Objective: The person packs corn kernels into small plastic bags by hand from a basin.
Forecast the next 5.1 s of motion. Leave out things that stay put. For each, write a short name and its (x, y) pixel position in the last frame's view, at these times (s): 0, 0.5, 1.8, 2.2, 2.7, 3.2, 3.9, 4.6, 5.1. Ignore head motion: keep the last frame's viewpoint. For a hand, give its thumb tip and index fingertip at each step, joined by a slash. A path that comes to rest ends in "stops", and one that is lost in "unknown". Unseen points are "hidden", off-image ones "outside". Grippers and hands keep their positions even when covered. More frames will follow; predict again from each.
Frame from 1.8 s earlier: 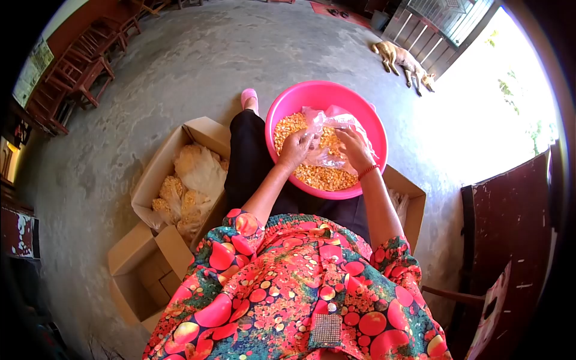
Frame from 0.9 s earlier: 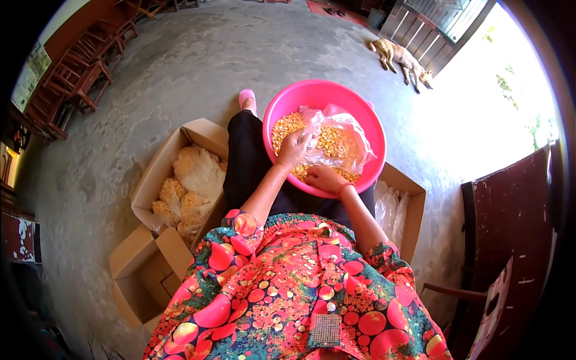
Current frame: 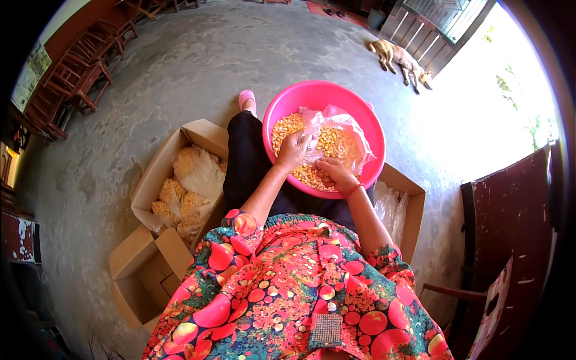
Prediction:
left hand: (310, 135)/(314, 137) (310, 135)/(314, 136) (313, 140)/(316, 142) (313, 140)/(317, 142) (311, 142)/(315, 143) (314, 150)/(318, 149) (316, 151)/(317, 143) (317, 149)/(319, 141) (316, 150)/(319, 146)
right hand: (318, 163)/(316, 169) (320, 164)/(315, 170) (312, 173)/(311, 172) (307, 180)/(307, 177) (308, 180)/(308, 179) (309, 179)/(310, 180) (314, 176)/(312, 180) (337, 146)/(332, 145) (334, 158)/(328, 158)

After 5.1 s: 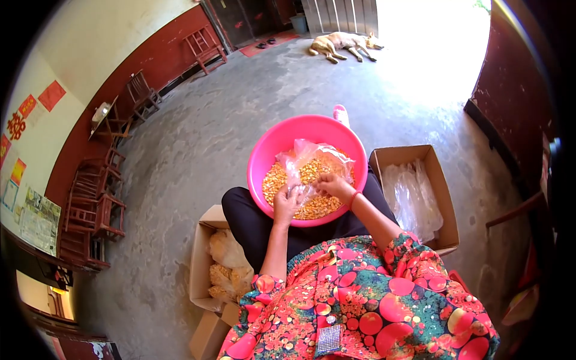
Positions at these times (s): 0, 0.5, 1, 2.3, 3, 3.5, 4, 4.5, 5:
right hand: (318, 184)/(314, 186) (320, 201)/(318, 198) (311, 208)/(315, 206) (309, 205)/(311, 210) (323, 169)/(317, 167) (306, 200)/(311, 204) (314, 211)/(316, 207) (310, 213)/(312, 212) (311, 198)/(311, 205)

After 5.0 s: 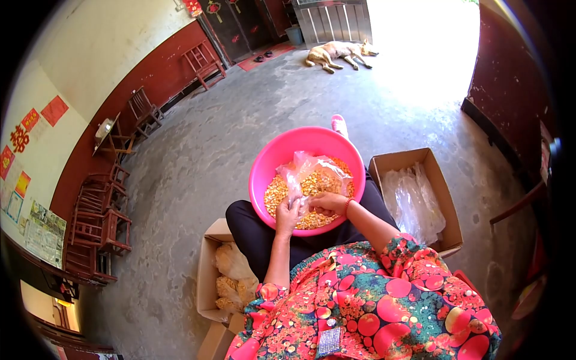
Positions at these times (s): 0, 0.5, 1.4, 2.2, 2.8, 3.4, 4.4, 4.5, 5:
right hand: (311, 208)/(312, 214) (320, 184)/(317, 187) (315, 210)/(314, 208) (312, 226)/(313, 223) (313, 226)/(314, 223) (309, 202)/(310, 208) (322, 179)/(318, 176) (319, 181)/(316, 177) (312, 214)/(313, 213)

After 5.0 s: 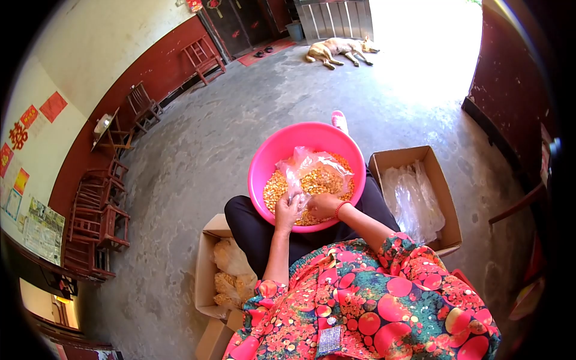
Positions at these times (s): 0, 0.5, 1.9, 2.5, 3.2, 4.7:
right hand: (312, 210)/(312, 209) (310, 223)/(313, 218) (313, 191)/(313, 195) (312, 186)/(309, 184) (315, 210)/(316, 208) (308, 212)/(310, 214)

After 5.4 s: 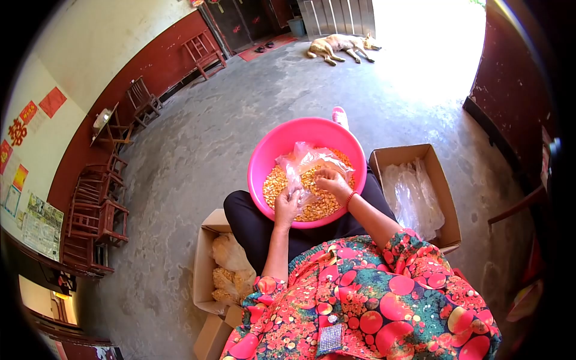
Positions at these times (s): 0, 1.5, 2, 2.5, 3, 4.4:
right hand: (317, 181)/(315, 177) (309, 216)/(314, 215) (308, 200)/(312, 205) (313, 191)/(311, 193) (318, 180)/(315, 179) (311, 217)/(316, 214)

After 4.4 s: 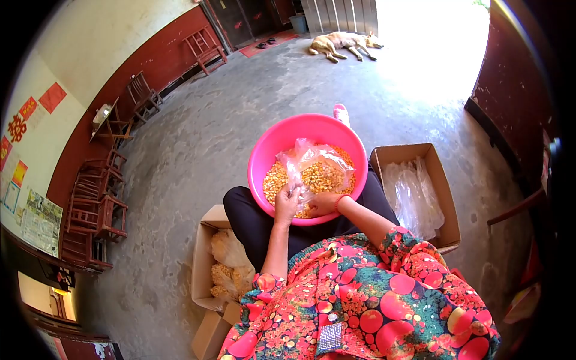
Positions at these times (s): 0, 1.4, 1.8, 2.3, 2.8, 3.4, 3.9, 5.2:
clear plastic bag of corn kernels: (314, 166) (315, 168) (311, 165) (311, 165) (303, 163) (287, 153) (296, 163) (303, 174)
left hand: (299, 188)/(302, 184) (299, 189)/(301, 185) (298, 188)/(302, 184) (295, 185)/(301, 187) (268, 164)/(275, 168) (259, 150)/(261, 147) (284, 179)/(286, 173) (277, 179)/(284, 183)
right hand: (311, 214)/(316, 211) (317, 182)/(315, 186) (324, 172)/(320, 176) (326, 170)/(321, 167) (331, 172)/(322, 159) (320, 148)/(323, 149) (312, 135)/(311, 139) (314, 200)/(318, 201)

